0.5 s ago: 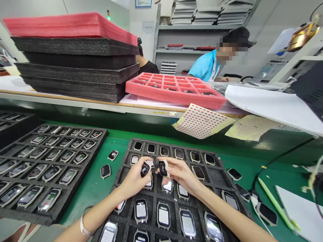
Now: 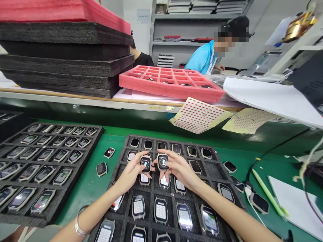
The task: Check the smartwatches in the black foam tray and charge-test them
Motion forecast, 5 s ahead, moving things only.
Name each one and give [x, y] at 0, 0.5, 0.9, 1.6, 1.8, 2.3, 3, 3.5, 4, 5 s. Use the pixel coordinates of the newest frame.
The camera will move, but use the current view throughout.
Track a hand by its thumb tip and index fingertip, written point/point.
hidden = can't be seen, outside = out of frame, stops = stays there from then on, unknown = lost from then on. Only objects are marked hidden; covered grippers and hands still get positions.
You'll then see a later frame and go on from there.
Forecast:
silver smartwatch with black screen: [145, 163] [146, 165] [142, 162] [141, 167] [141, 169] [142, 169] [143, 171] [143, 170] stops
silver smartwatch with black screen: hidden hidden hidden [179, 163] [182, 160] [170, 159] [168, 167] [167, 168] [167, 169] [165, 170]
left hand: [145, 164]/[149, 152] [145, 166]/[150, 154] [144, 164]/[146, 150] [148, 170]/[148, 160] [147, 171]/[149, 162] [148, 171]/[150, 159] [148, 174]/[152, 160] [148, 173]/[152, 162] [148, 172]/[152, 161] [151, 172]/[150, 156]
right hand: [165, 163]/[158, 150] [165, 162]/[158, 150] [159, 166]/[156, 150] [171, 164]/[174, 164] [173, 155]/[172, 158] [171, 161]/[164, 147] [172, 165]/[161, 155] [170, 168]/[160, 157] stops

